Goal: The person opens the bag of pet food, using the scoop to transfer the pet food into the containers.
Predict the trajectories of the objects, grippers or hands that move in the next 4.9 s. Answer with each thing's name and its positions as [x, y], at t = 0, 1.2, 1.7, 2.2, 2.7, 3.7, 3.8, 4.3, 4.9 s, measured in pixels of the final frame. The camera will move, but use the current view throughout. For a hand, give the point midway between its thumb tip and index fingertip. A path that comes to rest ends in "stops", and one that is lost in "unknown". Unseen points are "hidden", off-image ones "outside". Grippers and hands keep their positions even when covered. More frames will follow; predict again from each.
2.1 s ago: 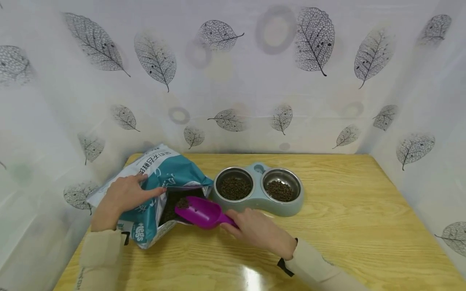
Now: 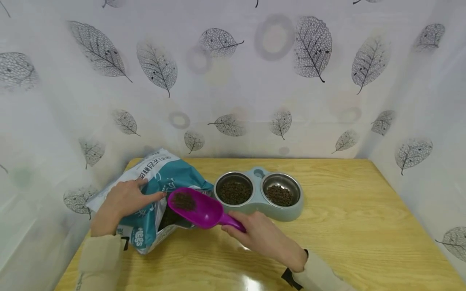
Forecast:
purple plastic scoop: [202, 210] [268, 187] [290, 183] [294, 183] [291, 180] [217, 222] [214, 222] [205, 217] [202, 215]
right hand: [227, 230] [285, 206] [307, 204] [311, 202] [306, 200] [241, 236] [237, 234] [219, 219] [221, 224]

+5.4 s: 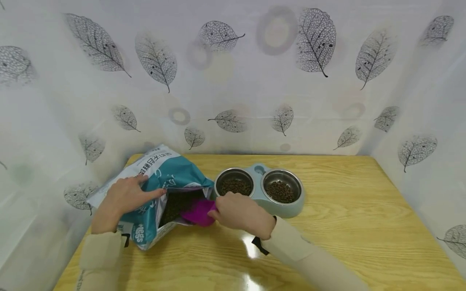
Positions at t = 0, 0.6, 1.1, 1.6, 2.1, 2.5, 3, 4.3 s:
purple plastic scoop: [202, 213] [204, 213] [206, 214] [205, 206] [227, 196] [250, 187] [283, 179] [293, 178]
right hand: [218, 216] [225, 222] [229, 229] [230, 224] [249, 214] [270, 205] [301, 195] [312, 197]

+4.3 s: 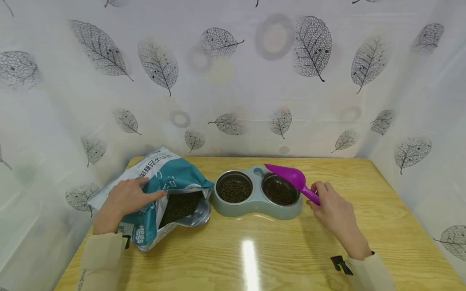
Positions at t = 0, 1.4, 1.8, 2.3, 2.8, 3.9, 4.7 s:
purple plastic scoop: [292, 179] [239, 214] [213, 219] [202, 224] [200, 216] [204, 213] [212, 207]
right hand: [310, 198] [262, 235] [236, 234] [220, 228] [216, 221] [228, 229] [235, 227]

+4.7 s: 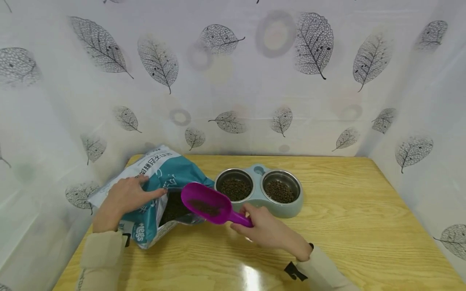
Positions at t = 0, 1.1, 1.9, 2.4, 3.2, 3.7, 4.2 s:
purple plastic scoop: [212, 205] [296, 181] [296, 179] [263, 197] [212, 215] [206, 214] [197, 211]
right hand: [235, 225] [312, 202] [313, 202] [282, 214] [234, 233] [225, 218] [213, 215]

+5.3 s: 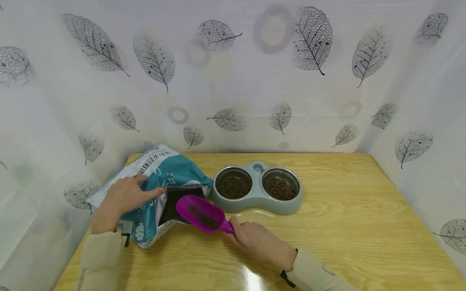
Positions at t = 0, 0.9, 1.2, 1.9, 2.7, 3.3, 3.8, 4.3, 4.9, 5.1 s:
purple plastic scoop: [205, 215] [234, 206] [258, 192] [294, 179] [294, 181] [335, 189] [330, 201] [326, 200] [321, 198] [321, 198]
left hand: [154, 183] [154, 183] [154, 183] [154, 184] [155, 184] [163, 220] [159, 235] [157, 238] stops
right hand: [230, 234] [258, 222] [282, 210] [312, 193] [319, 199] [349, 212] [342, 225] unknown

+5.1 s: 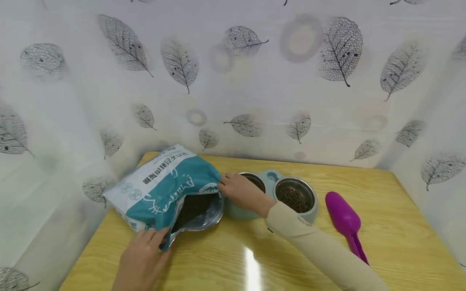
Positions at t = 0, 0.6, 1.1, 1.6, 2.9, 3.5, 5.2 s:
teal and white pet food bag: [166, 193] [161, 184] [150, 171] [153, 170] [155, 174] [154, 175] [156, 165]
left hand: [167, 241] [139, 208] [84, 155] [83, 151] [116, 145] [130, 143] [124, 139]
right hand: [222, 190] [216, 161] [193, 118] [191, 123] [174, 132] [166, 135] [184, 121]

